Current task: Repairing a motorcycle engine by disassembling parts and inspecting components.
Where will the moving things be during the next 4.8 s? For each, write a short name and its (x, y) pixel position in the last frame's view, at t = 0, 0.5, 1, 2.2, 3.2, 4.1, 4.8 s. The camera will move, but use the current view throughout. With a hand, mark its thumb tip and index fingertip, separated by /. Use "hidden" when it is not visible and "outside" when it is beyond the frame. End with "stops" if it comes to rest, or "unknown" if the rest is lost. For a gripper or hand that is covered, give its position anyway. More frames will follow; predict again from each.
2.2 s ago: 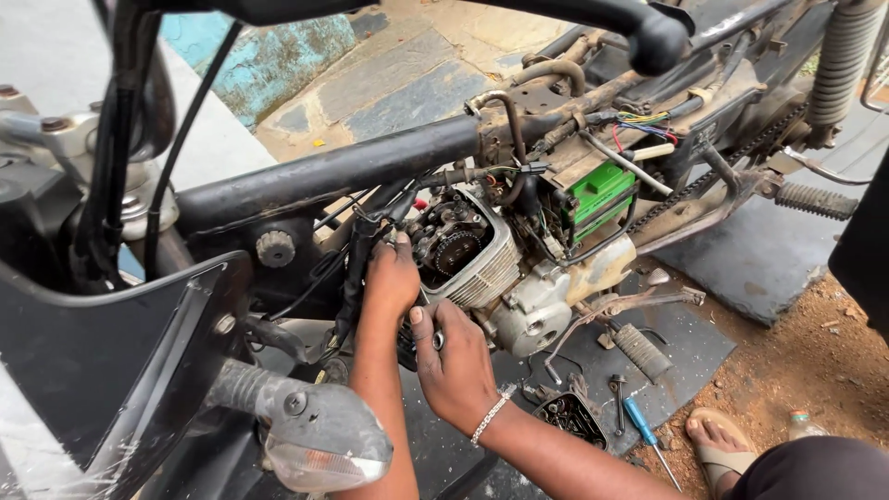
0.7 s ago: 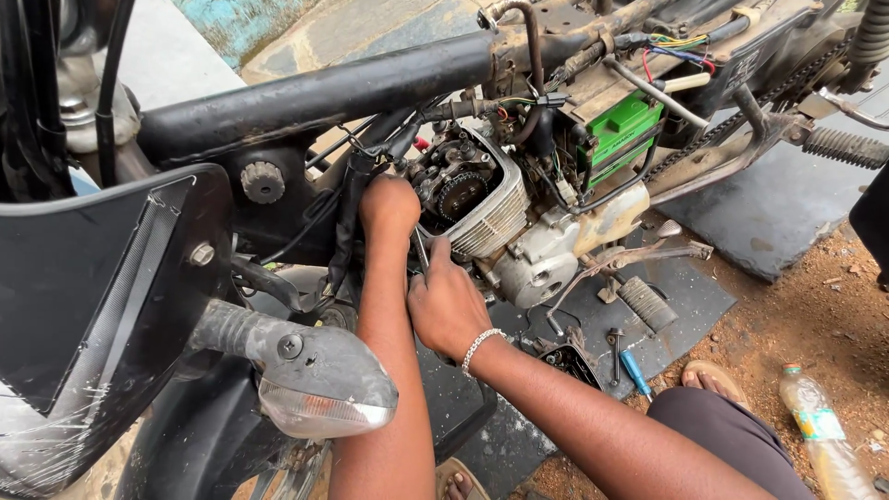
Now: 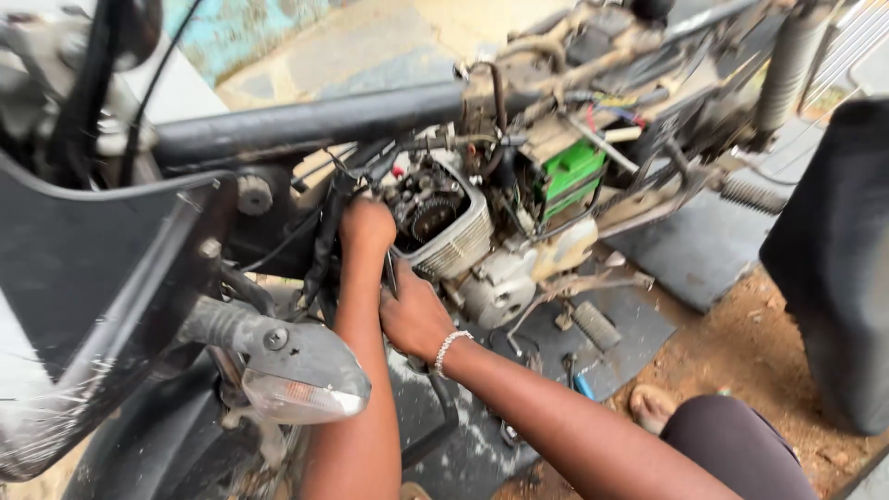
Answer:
silver socket wrench: (390, 275) (470, 255) (517, 334) (531, 320) (538, 313) (525, 318) (509, 325)
dirty grey rag: hidden (540, 335) (569, 391) (586, 397) (591, 390) (572, 396) (547, 400)
left hand: (382, 211)/(379, 214) (365, 200)/(362, 187) (356, 215)/(347, 200) (360, 219)/(351, 205) (353, 215)/(348, 205) (357, 220)/(357, 219) (355, 218)/(358, 217)
right hand: (385, 283)/(394, 264) (476, 283)/(453, 264) (529, 354)/(508, 340) (545, 344)/(521, 325) (550, 336)/(527, 316) (537, 343)/(517, 322) (519, 348)/(505, 334)

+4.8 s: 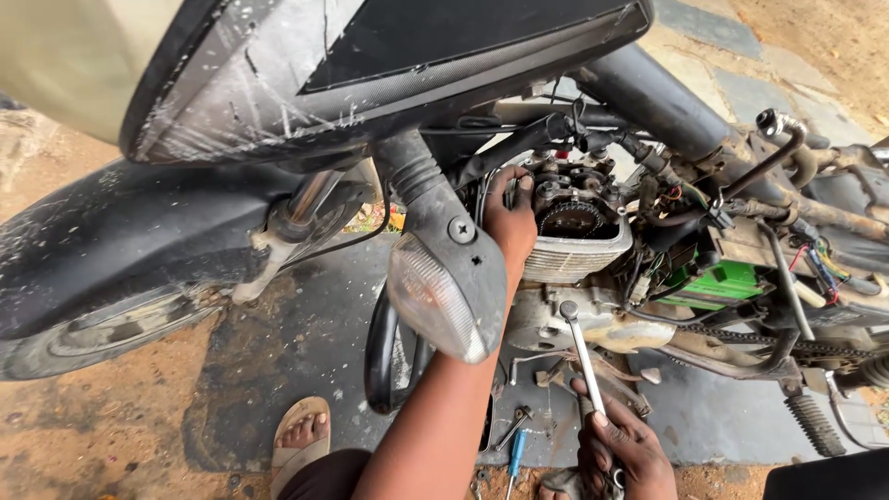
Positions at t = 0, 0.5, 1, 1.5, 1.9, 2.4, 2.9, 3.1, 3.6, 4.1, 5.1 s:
silver socket wrench: (592, 385) (593, 386) (590, 379) (601, 221) (577, 220) (580, 219) (588, 211) (583, 202) (583, 204) (584, 211) (607, 197)
dirty grey rag: (583, 481) (577, 486) (577, 472) (627, 326) (613, 306) (626, 302) (662, 277) (663, 275) (661, 276) (653, 283) hidden
left hand: (528, 178)/(526, 177) (525, 175)/(523, 176) (522, 176)/(521, 178) (506, 170)/(508, 160) (516, 163)/(524, 159) (515, 161)/(522, 158) (515, 163)/(533, 161) (510, 164)/(525, 158) (510, 165)/(522, 155) (514, 163)/(525, 159) (516, 167)/(528, 159)
right hand: (594, 415)/(575, 386) (596, 419)/(577, 388) (597, 405)/(574, 373) (616, 229)/(588, 229) (591, 221)/(570, 234) (589, 221)/(578, 238) (598, 206)/(577, 194) (591, 206)/(572, 196) (595, 213)/(572, 202) (595, 215)/(573, 207) (654, 187)/(658, 179)

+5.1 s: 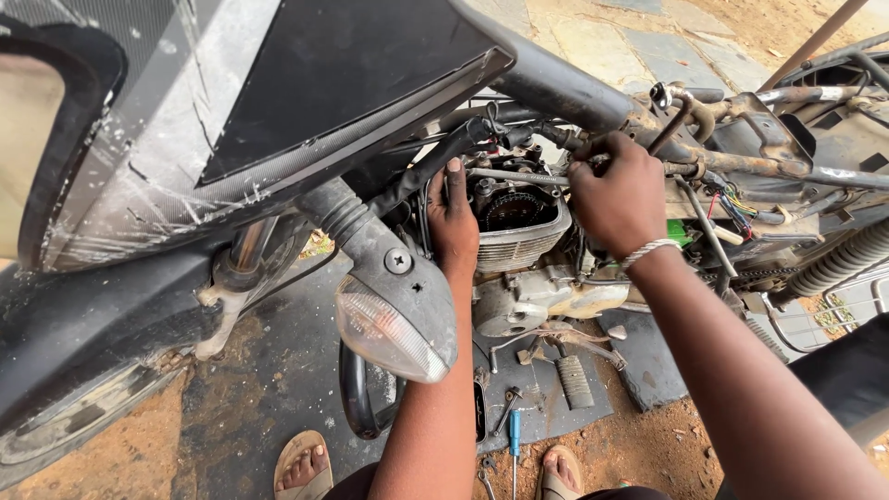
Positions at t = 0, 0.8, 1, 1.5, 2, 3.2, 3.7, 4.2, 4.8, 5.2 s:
silver socket wrench: (545, 179) (537, 159) (534, 166) (524, 172) (513, 182) (530, 166) (516, 192) (494, 206) (487, 220) (494, 232)
dirty grey rag: hidden hidden hidden hidden (651, 175) hidden hidden (608, 279) (584, 309) (583, 322)
left hand: (454, 165)/(466, 155) (458, 168)/(447, 164) (450, 162)/(457, 150) (448, 161)/(457, 146) (452, 158)/(455, 147) (458, 165)/(460, 153) (455, 168)/(456, 158) stops
right hand: (583, 163)/(586, 155) (624, 96)/(630, 95) (563, 143)/(589, 135) (564, 191)/(541, 175) (548, 212)/(521, 181) (569, 180)/(541, 172) (565, 204)/(546, 203) (512, 242)/(508, 213) (494, 263)/(498, 211) (495, 262)/(498, 214)

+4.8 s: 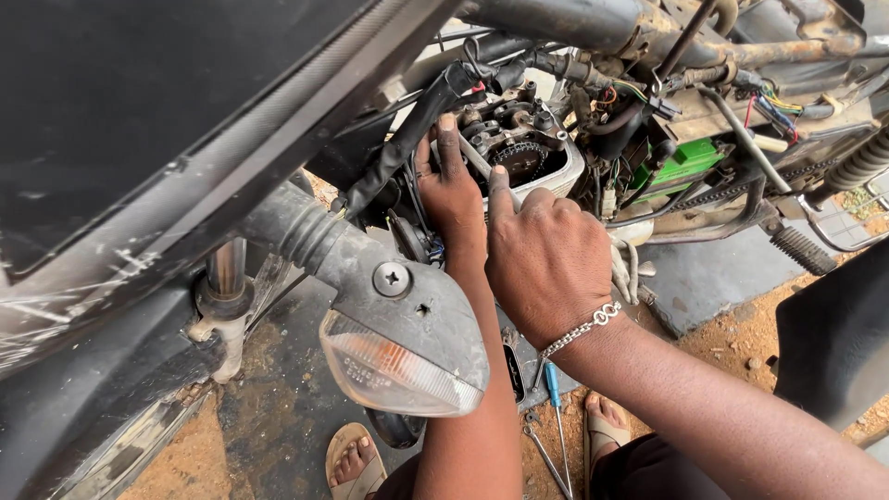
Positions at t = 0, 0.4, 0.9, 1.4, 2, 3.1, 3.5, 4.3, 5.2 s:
silver socket wrench: (495, 181) (504, 192) (509, 165) (588, 277) (612, 294) (614, 293) (615, 297) (563, 190) (559, 165)
dirty grey rag: (622, 267) (622, 280) (620, 339) (619, 390) (636, 388) (631, 389) (626, 393) (619, 294) (629, 253)
left hand: (444, 124)/(449, 113) (445, 125)/(445, 114) (446, 127)/(446, 112) (463, 137)/(462, 132) (445, 143)/(441, 133) (438, 139)/(435, 133) (444, 137)/(441, 134) (458, 147)/(454, 145) (459, 130)/(470, 121)
right hand: (511, 230)/(505, 169) (511, 229)/(506, 172) (520, 178)/(510, 182) (617, 326)/(590, 299) (634, 332)/(611, 308) (632, 328)/(608, 305) (630, 331)/(605, 305) (581, 202)/(562, 193) (573, 176)/(554, 171)

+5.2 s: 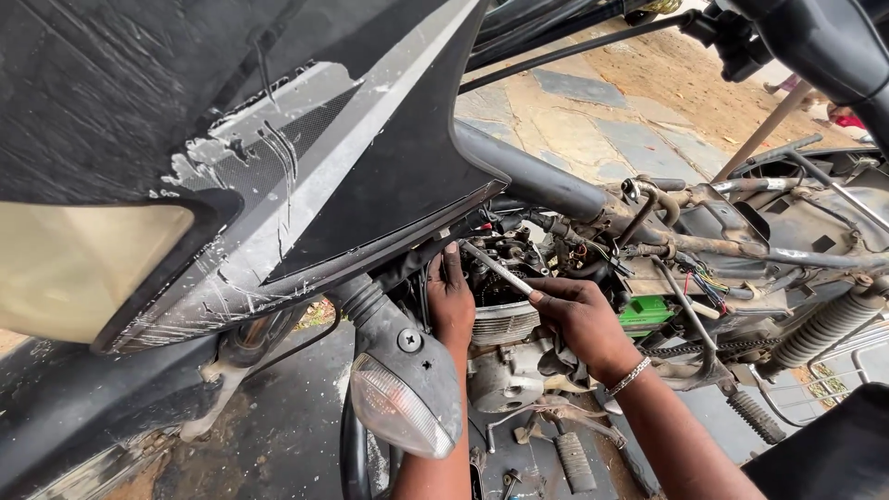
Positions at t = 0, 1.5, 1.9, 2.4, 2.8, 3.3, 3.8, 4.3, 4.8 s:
silver socket wrench: (522, 286) (525, 272) (514, 288) (533, 270) (532, 269) (534, 261) (530, 263) (521, 259) (515, 279)
dirty grey rag: (569, 361) (589, 335) hidden hidden hidden hidden hidden hidden (627, 291)
right hand: (531, 295)/(519, 289) (551, 278)/(533, 272) (537, 292)/(522, 285) (563, 255)/(574, 265) (560, 245)/(583, 253) (565, 234)/(584, 238) (573, 258)/(559, 258) (555, 272)/(527, 243) (528, 304)/(530, 274)

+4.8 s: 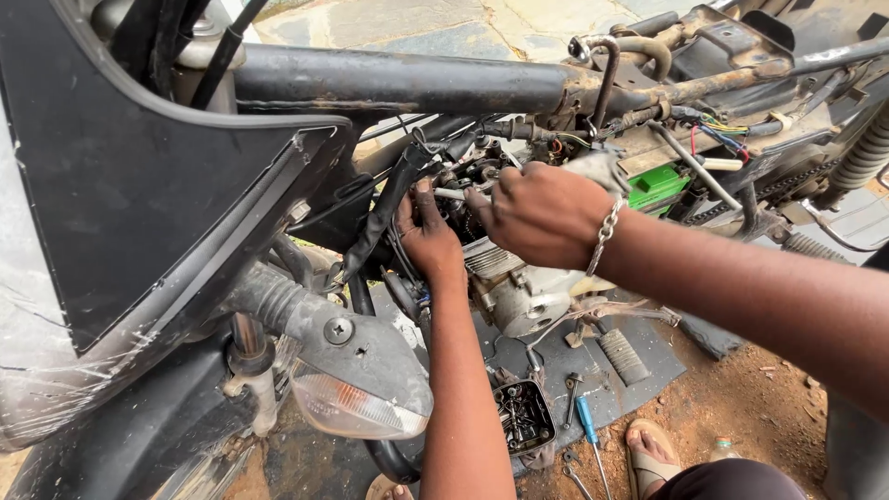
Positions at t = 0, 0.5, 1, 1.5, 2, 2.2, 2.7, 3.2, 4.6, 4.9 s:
silver socket wrench: (479, 199) (478, 190) (478, 179) (470, 205) (466, 215) (475, 213) (459, 241) (463, 238) (509, 265) (536, 285)
dirty grey rag: (597, 171) (585, 133) (596, 111) (579, 177) (512, 307) (525, 288) (486, 345) (464, 333) (547, 398) (573, 410)
left hand: (422, 186)/(424, 176) (420, 187)/(419, 174) (420, 188)/(418, 173) (416, 189)/(417, 175) (416, 191)/(418, 179) (413, 189)/(417, 177) (418, 188)/(419, 175) (420, 205)/(421, 194) (436, 193)/(435, 188) (438, 198)/(438, 190)
right hand: (491, 223)/(487, 189) (514, 216)/(490, 182) (525, 185)/(485, 164) (486, 242)/(492, 196) (484, 254)/(499, 242) (482, 226)/(489, 231) (462, 266)/(453, 234) (459, 254)/(452, 237) (530, 298)/(514, 273) (557, 311)/(539, 284)

